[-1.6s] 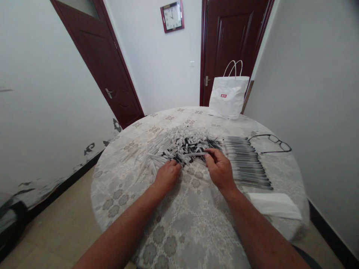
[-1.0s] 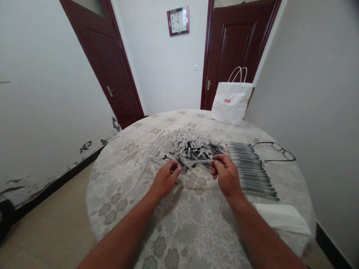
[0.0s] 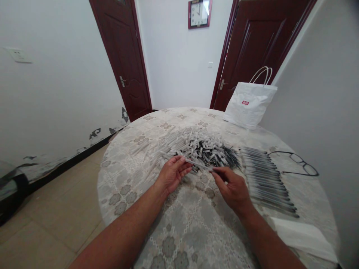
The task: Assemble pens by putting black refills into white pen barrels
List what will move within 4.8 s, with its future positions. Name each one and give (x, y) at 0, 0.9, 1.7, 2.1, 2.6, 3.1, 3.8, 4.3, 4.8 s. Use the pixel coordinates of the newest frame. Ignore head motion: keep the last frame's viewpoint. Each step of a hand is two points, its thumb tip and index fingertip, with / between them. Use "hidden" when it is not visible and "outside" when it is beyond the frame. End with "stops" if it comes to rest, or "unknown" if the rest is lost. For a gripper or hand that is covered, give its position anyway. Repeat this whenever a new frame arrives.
white pen barrel: (199, 164) (199, 168) (261, 168) (261, 165) hidden hidden hidden hidden hidden
left hand: (186, 159)/(184, 159) (187, 159)/(186, 160) (197, 176)/(199, 177) (196, 177)/(198, 177) (195, 174)/(195, 174) (184, 166)/(186, 164) (186, 177)/(186, 180) (193, 176)/(195, 178) (188, 164)/(189, 162)
right hand: (214, 175)/(212, 170) (211, 173)/(211, 174) (265, 172)/(264, 173) (272, 169)/(269, 169) (248, 168)/(246, 167) (219, 171)/(220, 170) (232, 168)/(230, 166) (231, 171)/(232, 170) (231, 171)/(228, 164)

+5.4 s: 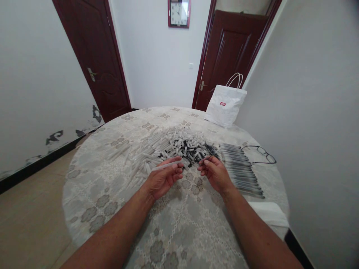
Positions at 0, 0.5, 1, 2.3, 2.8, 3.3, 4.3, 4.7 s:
black pen refill: (205, 159) (200, 162) (196, 173) hidden hidden hidden hidden hidden
left hand: (178, 166)/(180, 159) (177, 163)/(178, 162) (180, 166)/(180, 164) (169, 159)/(170, 160) (170, 159)/(171, 160) (171, 160)/(171, 161) (174, 162)/(174, 162) (177, 163)/(177, 163)
right hand: (205, 161)/(205, 161) (198, 166)/(197, 165) (192, 174)/(190, 169) (197, 169)/(194, 167) (215, 162)/(210, 157) (206, 167)/(204, 164) (204, 176)/(201, 173) (199, 173)/(194, 171)

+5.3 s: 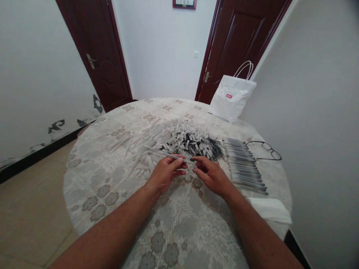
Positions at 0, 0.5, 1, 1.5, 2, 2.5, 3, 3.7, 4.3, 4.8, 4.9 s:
white pen barrel: (177, 158) (172, 155) (171, 153) (173, 155) (177, 157) (179, 157) (179, 158) (180, 161) stops
left hand: (184, 159)/(184, 159) (176, 153)/(176, 155) (173, 152)/(174, 154) (176, 153)/(176, 155) (181, 157)/(181, 157) (183, 159)/(183, 157) (184, 160)/(185, 159) (187, 163)/(188, 162) stops
right hand: (196, 170)/(192, 161) (199, 169)/(197, 164) (195, 161)/(193, 160) (195, 163)/(195, 162) (191, 168)/(187, 167) (193, 166)/(192, 163) (194, 165)/(192, 163) (195, 167)/(194, 165) (195, 167)/(193, 167) (195, 168)/(194, 168) (196, 167)/(195, 171)

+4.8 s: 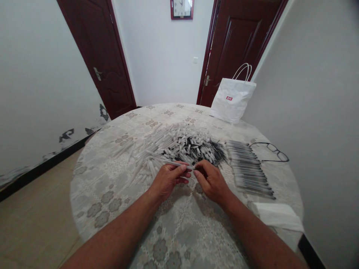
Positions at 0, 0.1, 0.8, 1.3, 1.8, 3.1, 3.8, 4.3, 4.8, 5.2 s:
white pen barrel: (181, 165) (181, 165) (182, 165) (183, 164) (187, 161) (206, 154) (206, 154) (201, 159) (199, 158) (191, 161)
left hand: (186, 166)/(189, 167) (187, 167)/(188, 167) (186, 166)/(189, 166) (186, 166)/(187, 166) (181, 161)/(180, 160) (183, 173)/(186, 169) (185, 175)/(188, 171) (181, 162)/(179, 157) (180, 162)/(180, 159) (179, 161)/(178, 156)
right hand: (196, 172)/(196, 172) (197, 171)/(196, 175) (196, 173)/(195, 171) (197, 172)/(197, 177) (203, 163)/(203, 177) (223, 153)/(220, 154) (222, 154)/(219, 154) (219, 156)/(216, 156) (218, 157)/(215, 156) (205, 165)/(203, 164)

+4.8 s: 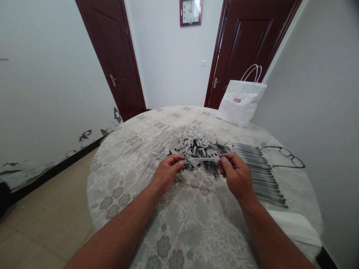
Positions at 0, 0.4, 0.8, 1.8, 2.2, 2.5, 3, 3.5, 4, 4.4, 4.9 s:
white pen barrel: (204, 159) (195, 162) (190, 163) (187, 164) (199, 170) (238, 159) (251, 162) hidden hidden hidden hidden
translucent pen cap: (182, 161) (179, 159) (175, 155) (174, 153) (190, 169) (230, 157) hidden hidden hidden hidden hidden
left hand: (185, 163)/(185, 159) (183, 161)/(183, 156) (178, 155)/(181, 155) (180, 156)/(183, 157) (194, 172)/(194, 168) (183, 168)/(184, 165) (176, 172)/(181, 170) (174, 176)/(180, 175) (178, 174)/(182, 173) (184, 167)/(188, 164) (180, 159)/(180, 157)
right hand: (222, 159)/(219, 158) (209, 166)/(208, 165) (202, 174)/(198, 168) (197, 175)/(197, 178) (203, 173)/(200, 170) (242, 162)/(240, 160) (259, 165)/(255, 163) (258, 164)/(256, 162) (225, 162)/(222, 161) (216, 168)/(213, 165) (207, 175)/(207, 176)

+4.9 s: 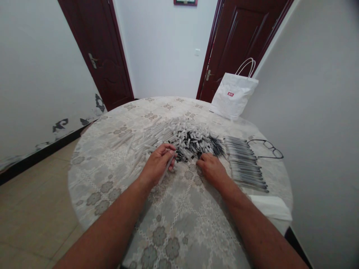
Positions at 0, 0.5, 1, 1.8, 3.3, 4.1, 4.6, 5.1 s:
white pen barrel: (167, 167) (169, 154) (170, 149) (173, 152) (172, 152) (168, 148) (167, 148) (163, 148)
black pen refill: (199, 156) (203, 153) (195, 155) (186, 163) hidden hidden hidden hidden
left hand: (176, 151)/(175, 150) (178, 155)/(178, 149) (175, 151)/(176, 151) (176, 151)/(176, 151) (175, 150)/(174, 151) (168, 147)/(171, 149) (169, 149)/(169, 149) (167, 147)/(167, 148)
right hand: (201, 166)/(200, 168) (209, 155)/(205, 153) (195, 164)/(192, 155) (191, 169)/(189, 171) (198, 163)/(196, 164) (203, 161)/(200, 160) (216, 156)/(211, 155) (200, 163)/(196, 160)

